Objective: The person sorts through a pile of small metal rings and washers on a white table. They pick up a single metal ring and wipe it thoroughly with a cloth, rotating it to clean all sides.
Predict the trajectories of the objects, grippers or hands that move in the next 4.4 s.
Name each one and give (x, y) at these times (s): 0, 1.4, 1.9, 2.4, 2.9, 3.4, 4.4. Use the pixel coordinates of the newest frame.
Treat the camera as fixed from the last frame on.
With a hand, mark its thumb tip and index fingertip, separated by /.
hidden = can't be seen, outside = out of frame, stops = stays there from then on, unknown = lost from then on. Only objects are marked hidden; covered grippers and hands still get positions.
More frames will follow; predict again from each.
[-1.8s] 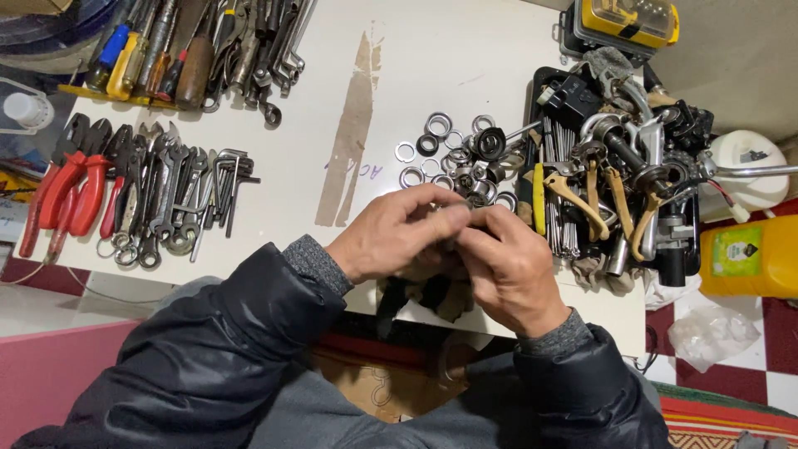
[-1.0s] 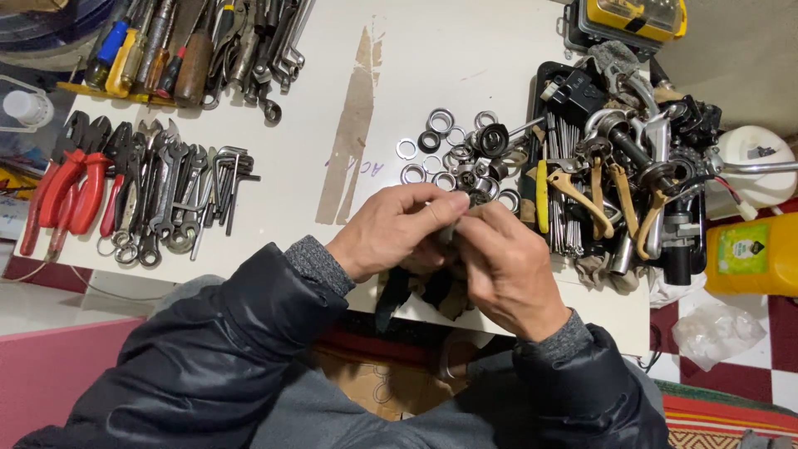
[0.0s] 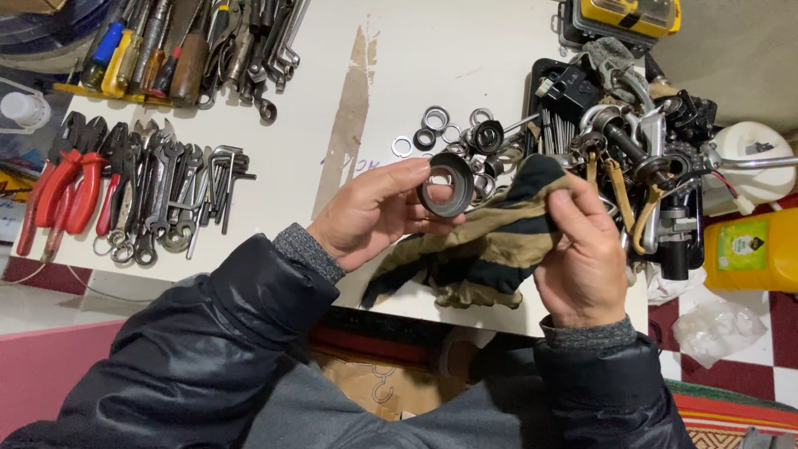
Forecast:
dark metal bearing cup ring: (445, 185) (443, 247) (458, 221) (447, 247) (463, 224) (456, 230) (471, 238)
tan and black cloth: (480, 243) (458, 267) (456, 273) (452, 272) (453, 280) (458, 288) (466, 288)
left hand: (425, 170)/(448, 170) (457, 203)/(465, 232) (471, 224)/(465, 202) (462, 201)/(464, 234) (471, 234)/(466, 206) (473, 256)/(471, 205) (474, 263)/(494, 207)
right hand: (559, 192)/(551, 173) (462, 223)/(455, 225) (461, 233)/(461, 232) (457, 235)/(458, 231) (471, 227)/(481, 235) (461, 232)/(473, 240) (486, 246)/(468, 225)

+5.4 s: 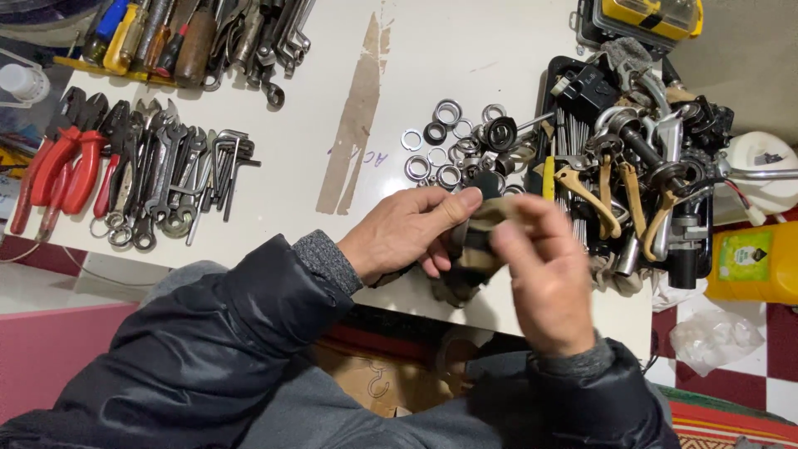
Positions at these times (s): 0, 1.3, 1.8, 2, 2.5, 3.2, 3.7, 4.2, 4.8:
dark metal bearing cup ring: (459, 234) (451, 250) (492, 236) (497, 220) (480, 229) (479, 215) (485, 233) (482, 218) (474, 189)
tan and black cloth: (474, 249) (459, 258) (489, 295) (491, 289) (473, 277) (478, 260) (483, 299) (480, 268) (494, 256)
left hand: (478, 192)/(468, 227) (482, 211)/(474, 239) (495, 267)/(510, 203) (493, 239)/(503, 191) (483, 250)/(490, 199) (490, 218)/(492, 202) (493, 277)/(504, 200) (489, 241)/(488, 195) (483, 231)/(486, 160)
right hand: (502, 223)/(505, 195) (469, 260)/(455, 267) (502, 244)/(505, 236) (508, 237)/(506, 224) (482, 247)/(482, 235) (489, 247)/(484, 232) (496, 239)/(497, 222) (489, 242)/(487, 230) (528, 224)/(526, 194)

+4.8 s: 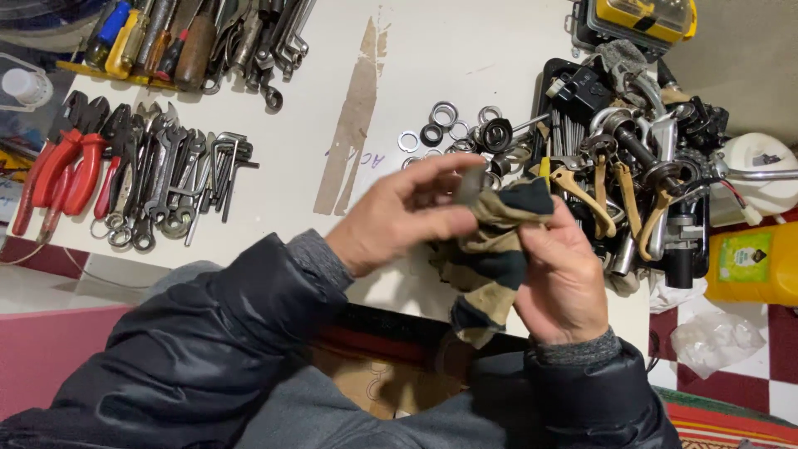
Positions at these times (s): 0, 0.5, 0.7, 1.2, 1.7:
dark metal bearing cup ring: (468, 190) (450, 192) (451, 201) (455, 228) (402, 171)
tan and black cloth: (489, 256) (503, 231) (474, 231) (474, 226) (445, 226)
left hand: (476, 230)/(479, 161) (433, 145)/(454, 201) (447, 164)/(460, 207) (467, 178)/(478, 215) (393, 140)/(410, 167)
right hand: (522, 224)/(520, 195) (538, 223)/(545, 199) (468, 240)/(476, 219) (476, 232)/(478, 218) (469, 250)/(469, 233)

